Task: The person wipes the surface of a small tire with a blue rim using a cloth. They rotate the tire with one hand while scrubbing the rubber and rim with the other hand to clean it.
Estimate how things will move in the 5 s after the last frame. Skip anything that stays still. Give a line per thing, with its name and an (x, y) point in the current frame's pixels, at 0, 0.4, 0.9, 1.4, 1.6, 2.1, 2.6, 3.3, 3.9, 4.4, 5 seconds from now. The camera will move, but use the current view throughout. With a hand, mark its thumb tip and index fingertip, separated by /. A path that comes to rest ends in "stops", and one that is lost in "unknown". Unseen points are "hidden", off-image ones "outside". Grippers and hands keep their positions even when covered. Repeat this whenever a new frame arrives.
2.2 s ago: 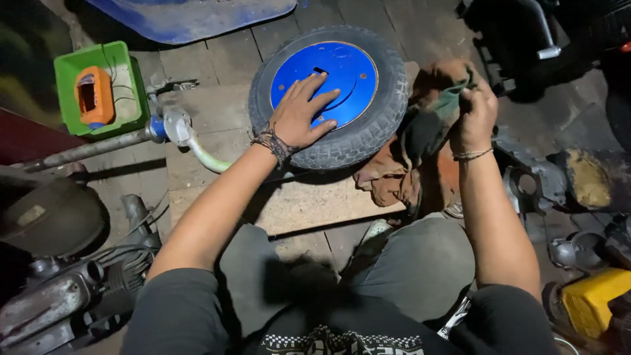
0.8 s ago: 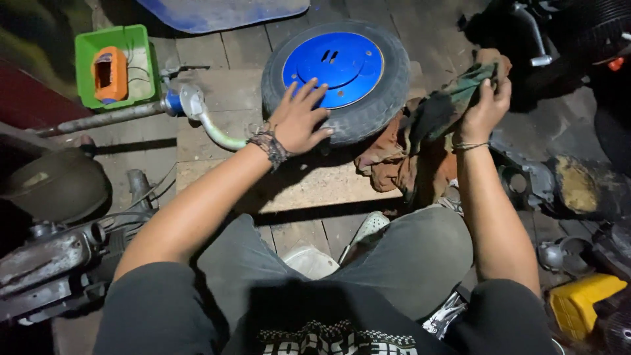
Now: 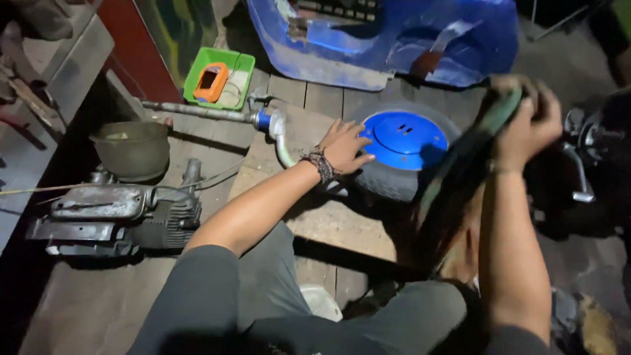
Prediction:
dirty orange and green cloth: (465, 182) (407, 183) (459, 206) (476, 208) (473, 207) (416, 192) (445, 226) (466, 217) (428, 198) (417, 211) (452, 231)
left hand: (374, 158)/(370, 141) (371, 164)/(373, 149) (372, 162)/(364, 159) (356, 126)/(351, 112) (372, 132)/(367, 118) (379, 158)/(378, 143) (381, 166)/(370, 164) (369, 141)/(362, 123) (390, 159)/(387, 146) (389, 159)/(382, 149) (369, 150)/(366, 145)
right hand: (526, 99)/(538, 83) (396, 143)/(394, 129) (528, 170)/(528, 160) (565, 177)/(578, 162) (545, 166)/(553, 156) (399, 166)/(401, 144) (498, 174)/(503, 166) (546, 182)/(550, 176) (407, 154)/(413, 135) (423, 169)/(417, 168) (531, 197)/(539, 189)

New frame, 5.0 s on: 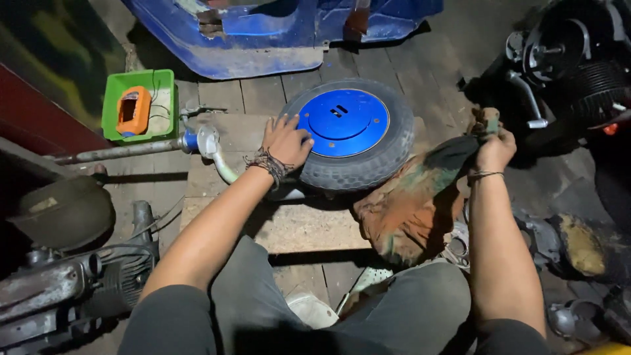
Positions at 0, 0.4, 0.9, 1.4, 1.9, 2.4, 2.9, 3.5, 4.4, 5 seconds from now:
dirty orange and green cloth: (424, 192) (407, 166) (390, 181) (421, 186) (377, 176) (417, 187) (441, 178) (408, 163) (426, 170) (389, 161)
left hand: (312, 141)/(308, 136) (326, 132)/(322, 117) (315, 145)/(311, 142) (311, 129)/(305, 113) (344, 149)/(338, 126) (338, 141)/(334, 113) (337, 130)/(330, 110) (345, 139)/(347, 122) (334, 138)/(343, 116) (340, 136)/(339, 120)
right hand: (489, 138)/(494, 128) (422, 112)/(419, 85) (396, 134)/(399, 125) (474, 124)/(471, 105) (351, 133)/(349, 112) (463, 114)/(462, 113) (539, 111)/(547, 94) (392, 87)/(397, 68) (441, 100)/(432, 103) (376, 109)/(381, 102)

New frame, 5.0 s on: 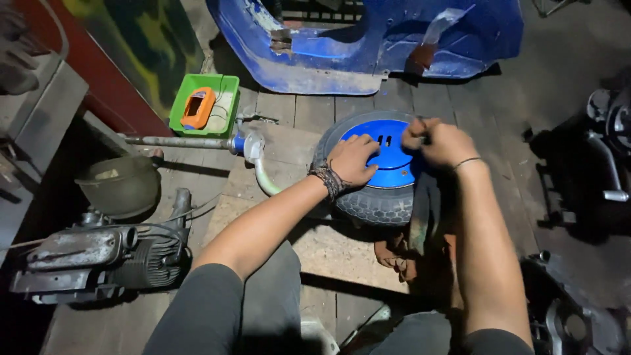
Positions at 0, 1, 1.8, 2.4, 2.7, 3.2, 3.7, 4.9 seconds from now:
small tire with blue rim: (380, 161) (381, 162) (380, 162) (380, 162) (388, 164) (390, 161) (386, 159) (392, 161)
dirty orange and green cloth: (424, 202) (420, 205) (423, 204) (433, 212) (468, 215) (477, 202) (470, 199) (467, 225)
left hand: (377, 167)/(379, 151) (381, 168)/(378, 156) (383, 171)/(380, 158) (372, 168)/(375, 154) (361, 164)/(363, 143) (389, 167)/(389, 147) (390, 168)/(389, 149) (374, 171)/(376, 142)
right hand: (420, 147)/(426, 140) (409, 150)/(410, 137) (414, 150)/(413, 140) (428, 157)/(433, 157) (531, 142)/(529, 144) (553, 109)/(548, 95) (513, 131)/(509, 106) (544, 130)/(550, 141)

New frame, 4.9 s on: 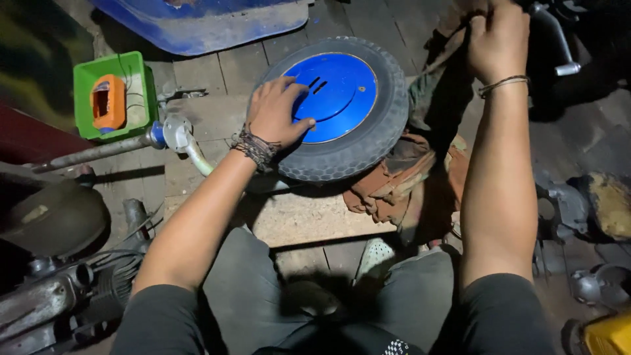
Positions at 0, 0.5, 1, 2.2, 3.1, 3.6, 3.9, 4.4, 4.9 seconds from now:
small tire with blue rim: (330, 105) (328, 107) (321, 115) (321, 105) (325, 106) (332, 101) stops
dirty orange and green cloth: (426, 148) (432, 149) (376, 157) (399, 161) (407, 158) (414, 150) (385, 163) (411, 158) (406, 158)
left hand: (315, 122)/(308, 88) (352, 106)/(345, 78) (316, 75)/(316, 70) (314, 116)/(312, 107) (335, 118)/(328, 102) (302, 105)/(298, 77) (327, 121)/(319, 92) (306, 110)/(305, 72) (315, 118)/(297, 70)
right hand: (484, 17)/(493, 29) (479, 37)/(474, 36) (323, 124)/(328, 59) (384, 98)/(373, 64) (399, 64)/(394, 53) (409, 63)/(401, 55) (371, 98)/(357, 93) (401, 75)/(393, 65) (392, 74)/(395, 64)

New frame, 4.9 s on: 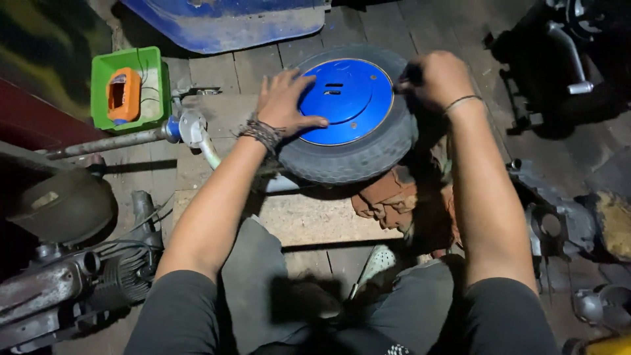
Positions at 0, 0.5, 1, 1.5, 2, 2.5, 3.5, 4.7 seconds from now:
dirty orange and green cloth: (416, 168) (416, 171) (423, 169) (393, 168) (419, 170) (420, 164) (421, 158) (398, 164)
left hand: (329, 123)/(314, 75) (358, 120)/(344, 73) (306, 115)/(282, 59) (353, 128)/(332, 72) (329, 108)/(298, 57) (309, 110)/(272, 59) (328, 100)/(293, 51) (325, 126)/(301, 58)
right hand: (407, 85)/(411, 74) (386, 99)/(383, 94) (423, 93)/(422, 64) (358, 123)/(355, 107) (405, 90)/(409, 73) (413, 83)/(412, 69) (403, 92)/(405, 83) (378, 113)/(382, 102)

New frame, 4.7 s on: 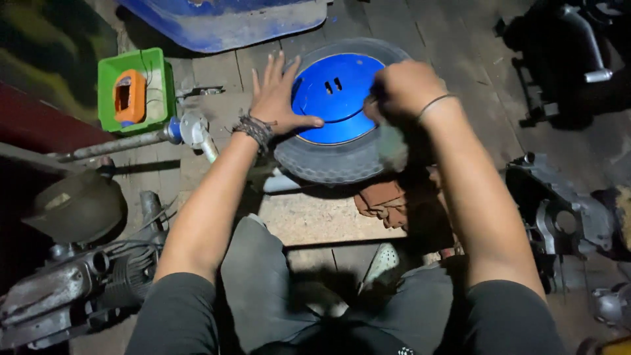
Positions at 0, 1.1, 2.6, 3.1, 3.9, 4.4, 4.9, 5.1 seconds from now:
dirty orange and green cloth: (402, 163) (424, 165) (402, 164) (420, 162) (405, 157) (416, 166) (429, 164) (406, 170)
left hand: (324, 126)/(299, 56) (331, 121)/(320, 82) (352, 134)/(350, 120) (344, 124)/(338, 109) (342, 132)/(338, 105) (339, 134)/(338, 107) (339, 127)/(335, 105) (345, 134)/(349, 103)
right hand: (380, 110)/(384, 99) (411, 73)/(424, 61) (383, 90)/(363, 81) (453, 22)/(448, 3) (399, 54)/(382, 28) (430, 61)/(430, 60) (464, 49)/(437, 24) (393, 87)/(386, 79)

